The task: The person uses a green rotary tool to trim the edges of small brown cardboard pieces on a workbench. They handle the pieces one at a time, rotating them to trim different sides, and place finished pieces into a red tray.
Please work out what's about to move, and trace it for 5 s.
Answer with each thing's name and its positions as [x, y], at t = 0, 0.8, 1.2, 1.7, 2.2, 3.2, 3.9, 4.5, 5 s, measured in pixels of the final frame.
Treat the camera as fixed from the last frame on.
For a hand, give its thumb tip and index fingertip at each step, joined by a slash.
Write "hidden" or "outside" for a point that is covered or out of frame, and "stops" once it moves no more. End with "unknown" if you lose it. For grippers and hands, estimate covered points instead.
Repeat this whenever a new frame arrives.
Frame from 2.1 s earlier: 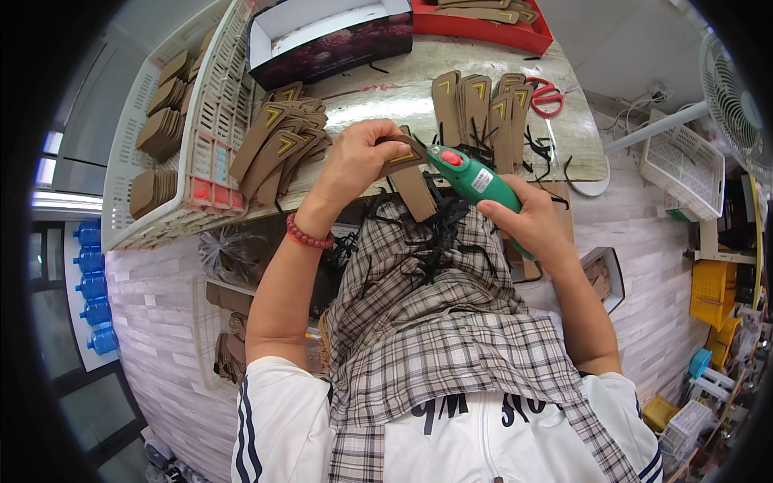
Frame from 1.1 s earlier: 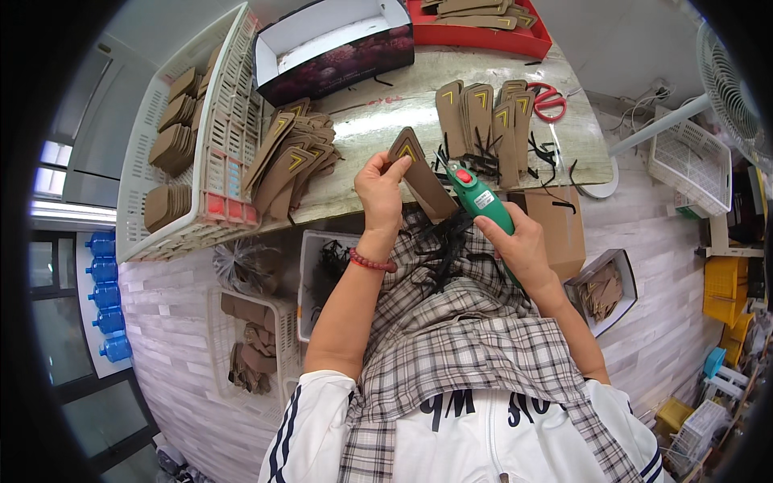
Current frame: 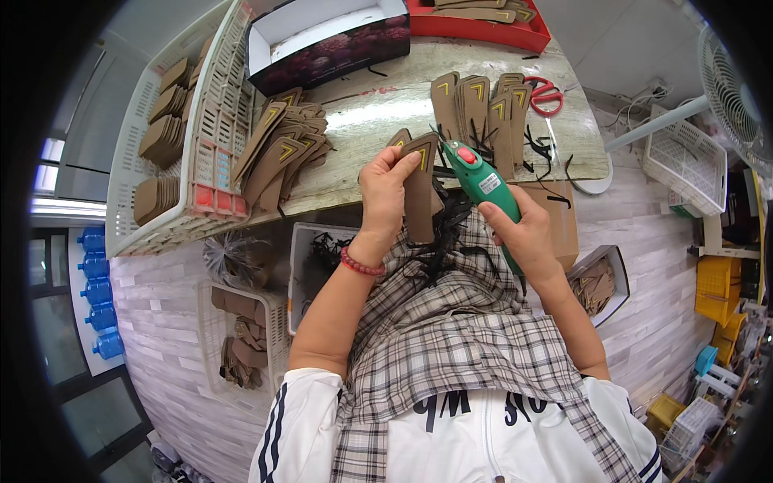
green electric cutter: [484, 182] [483, 190] [476, 196] [480, 189] [479, 191] [485, 181] [485, 186] [502, 194] [528, 198]
brown piece with yellow chevron: [419, 188] [387, 176] [389, 174] [253, 151] [258, 151] [258, 151] [258, 151] hidden hidden
brown piece with yellow chevron: [402, 142] [402, 142] [402, 142] [402, 142] [418, 174] [451, 192] [398, 183] [274, 136] [278, 159]
left hand: [415, 155]/[420, 152] [401, 153]/[400, 156] [398, 163]/[394, 166] [285, 108]/[276, 100] [405, 151]/[396, 147] [435, 158]/[437, 158] [410, 144]/[413, 148] [312, 104]/[305, 98] [456, 116]/[438, 85]
right hand: [481, 208]/[488, 194] [484, 217]/[490, 203] [479, 223]/[486, 206] [478, 212]/[485, 200] [477, 212]/[486, 207] [480, 203]/[487, 191] [482, 211]/[489, 197] [497, 217]/[504, 202] [523, 216]/[526, 211]

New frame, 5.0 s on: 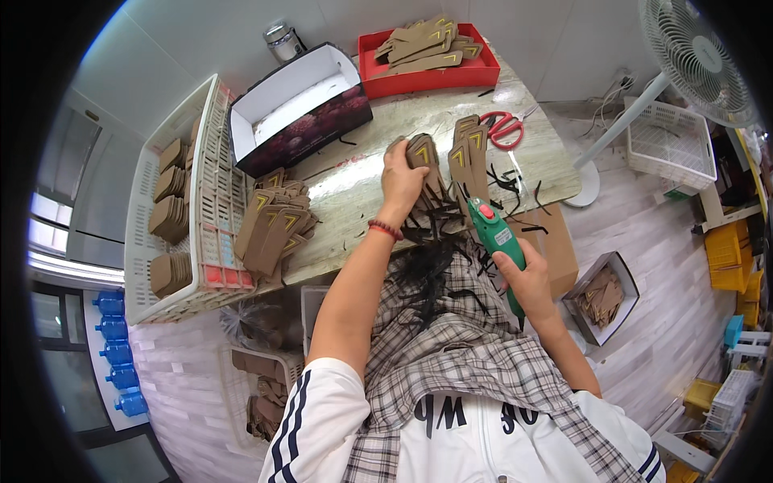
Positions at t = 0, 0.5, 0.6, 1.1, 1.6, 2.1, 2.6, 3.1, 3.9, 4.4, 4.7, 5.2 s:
green electric cutter: [498, 237] [467, 234] [465, 232] [456, 224] [464, 221] [470, 216] [471, 225] [470, 230] [463, 225] [469, 223] [473, 229] [473, 235]
stack of brown chevron pieces: [425, 169] [378, 185] [377, 186] [365, 194] stops
brown piece with yellow chevron: hidden hidden [385, 184] [400, 191] [423, 203] [405, 226] [247, 218] [251, 225] stops
brown piece with yellow chevron: hidden hidden hidden hidden [378, 181] [378, 181] [378, 181] [396, 200] [420, 203] [428, 236] [402, 235] [392, 219]
left hand: [426, 169]/[405, 143] [381, 192]/[366, 166] [382, 192]/[370, 168] [382, 179]/[382, 178] [408, 190]/[409, 190] [408, 202]/[409, 198] [245, 194]/[239, 186] [392, 194]/[378, 170] [406, 189]/[408, 189] [417, 210]/[417, 212] [399, 204]/[404, 206] [391, 205]/[396, 208]
right hand: [494, 254]/[499, 248] [465, 253]/[472, 243] [463, 251]/[471, 242] [454, 245]/[463, 235] [460, 242]/[468, 233] [467, 239]/[475, 227] [473, 245]/[478, 238] [468, 250]/[474, 241] [462, 245]/[468, 239] [467, 246]/[472, 234] [471, 251]/[475, 237] [474, 257]/[478, 240]

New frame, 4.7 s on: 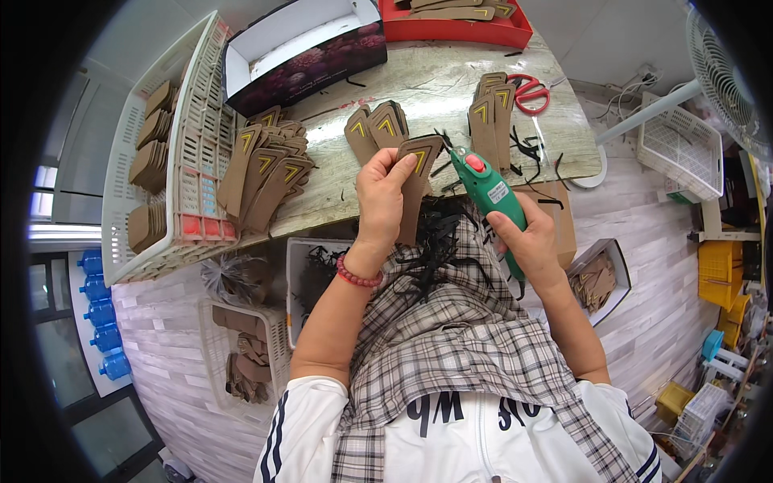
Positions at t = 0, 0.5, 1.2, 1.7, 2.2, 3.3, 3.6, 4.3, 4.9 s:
green electric cutter: [492, 192] [491, 198] [481, 205] [480, 202] [481, 202] [482, 181] [485, 177] [488, 186] [476, 193]
brown piece with yellow chevron: [412, 188] [401, 170] [390, 182] [335, 171] [282, 203] stops
brown piece with yellow chevron: [389, 128] [389, 128] [389, 128] [389, 128] [389, 128] [440, 157] [446, 184] [400, 163] [387, 165]
left hand: [412, 153]/[417, 157] [402, 153]/[407, 158] [405, 172]/[402, 177] [346, 157]/[348, 160] [381, 141]/[367, 120] [420, 140]/[420, 140] [428, 154]/[428, 154] [396, 143]/[399, 138] [389, 150]/[389, 149]
right hand: [488, 216]/[492, 201] [491, 223]/[494, 205] [484, 234]/[490, 212] [481, 226]/[486, 207] [480, 223]/[485, 211] [477, 203]/[482, 195] [479, 200]/[486, 192] [487, 211]/[494, 198] [479, 219]/[486, 199]

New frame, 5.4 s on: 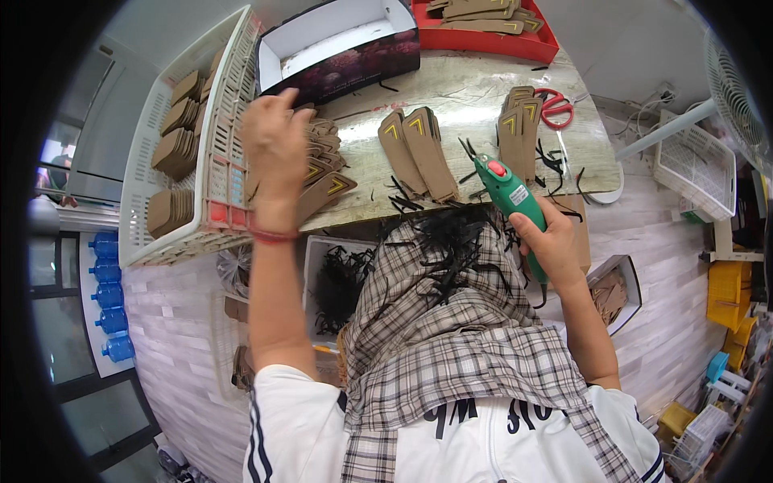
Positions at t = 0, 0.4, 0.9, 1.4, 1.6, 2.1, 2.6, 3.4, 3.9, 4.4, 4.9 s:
green electric cutter: [512, 196] [505, 203] [495, 190] [502, 184] [505, 182] [510, 189] [509, 197] [490, 194] [505, 201] [496, 190] [503, 188]
brown piece with yellow chevron: [429, 155] [429, 155] [444, 151] [466, 170] [469, 188] [431, 172] [422, 165] [345, 155] [260, 154] stops
brown piece with yellow chevron: hidden hidden hidden [427, 132] [427, 132] [427, 132] [427, 132] [427, 132] [427, 132] [445, 154] [468, 169]
left hand: [307, 111]/[296, 90] [422, 143]/[410, 119] [427, 130]/[425, 128] [452, 149]/[453, 150] [455, 159]/[456, 159] [434, 150]/[437, 150] [424, 155]/[423, 158] [357, 152]/[358, 153] [424, 143]/[408, 126] [425, 130]/[421, 128] [449, 147]/[449, 147]
right hand: [511, 218]/[515, 207] [503, 221]/[507, 214] [494, 209]/[498, 204] [499, 206]/[503, 202] [502, 205]/[506, 199] [509, 214]/[513, 206] [513, 222]/[518, 209] [492, 220]/[499, 206] [502, 220]/[506, 213] [494, 210]/[499, 207] [499, 208]/[503, 205]

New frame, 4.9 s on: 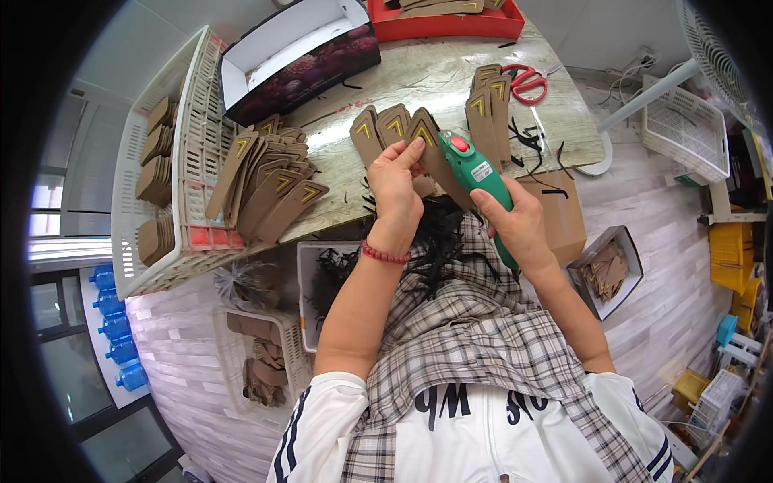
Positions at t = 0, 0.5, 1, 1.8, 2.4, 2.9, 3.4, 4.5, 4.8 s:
green electric cutter: [477, 173] [484, 173] [482, 183] [465, 177] [475, 187] [456, 178] [474, 171] [484, 176] [461, 175]
brown piece with yellow chevron: [436, 158] [414, 180] [390, 161] [303, 154] [229, 177] stops
brown piece with yellow chevron: [366, 135] [366, 135] [366, 135] [366, 135] [378, 148] [384, 140] [430, 161] [382, 156] [373, 169]
left hand: [417, 138]/[418, 138] [410, 147]/[410, 144] [390, 148]/[389, 148] [309, 147]/[310, 145] [372, 138]/[353, 128] [363, 123]/[364, 122] [416, 138]/[418, 139] [388, 143]/[387, 148] [373, 154]/[371, 157]
right hand: [474, 195]/[480, 190] [483, 198]/[487, 188] [486, 209]/[493, 193] [467, 204]/[476, 187] [476, 208]/[481, 199] [454, 202]/[464, 191] [470, 195]/[476, 184] [488, 205]/[496, 186] [467, 203]/[475, 185]

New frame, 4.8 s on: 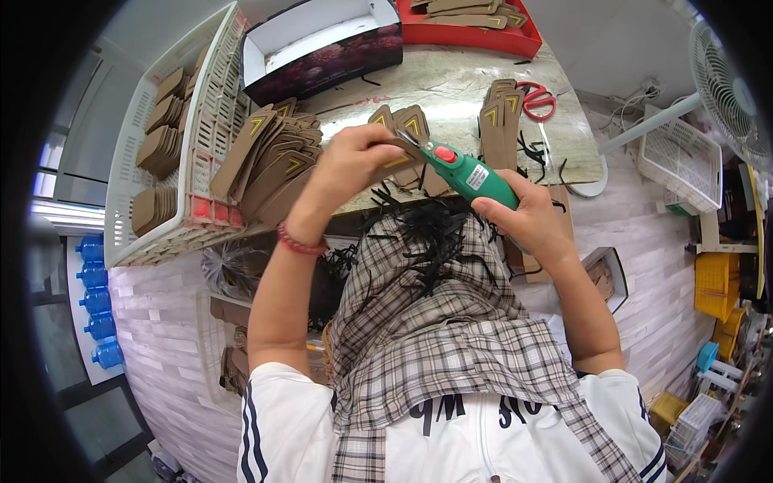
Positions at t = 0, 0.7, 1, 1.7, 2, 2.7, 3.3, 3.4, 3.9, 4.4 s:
green electric cutter: [472, 178] [498, 190] [488, 186] [483, 181] [487, 176] [493, 183] [492, 196] [492, 198] [483, 190] [494, 192]
brown piece with yellow chevron: [389, 161] [239, 148] [239, 148] [239, 148] [239, 148] [239, 148] [239, 148] [239, 148] [239, 148] hidden
brown piece with yellow chevron: [417, 135] [417, 135] [432, 150] [446, 149] [457, 165] [413, 171] [408, 163] [407, 165] [395, 174] [241, 139]
left hand: [390, 147]/[386, 151] [415, 141]/[405, 111] [417, 137]/[407, 124] [421, 128]/[421, 130] [434, 140]/[436, 140] [416, 141]/[419, 141] [413, 153]/[412, 152] [417, 155]/[414, 157] [403, 160]/[402, 164] [353, 113]/[344, 102]
right hand: [476, 204]/[484, 189] [494, 207]/[498, 201] [485, 204]/[490, 199] [482, 201]/[485, 199] [482, 198]/[487, 194] [492, 208]/[497, 194] [493, 221]/[501, 202] [493, 223]/[500, 202] [483, 214]/[492, 190] [494, 214]/[499, 201]

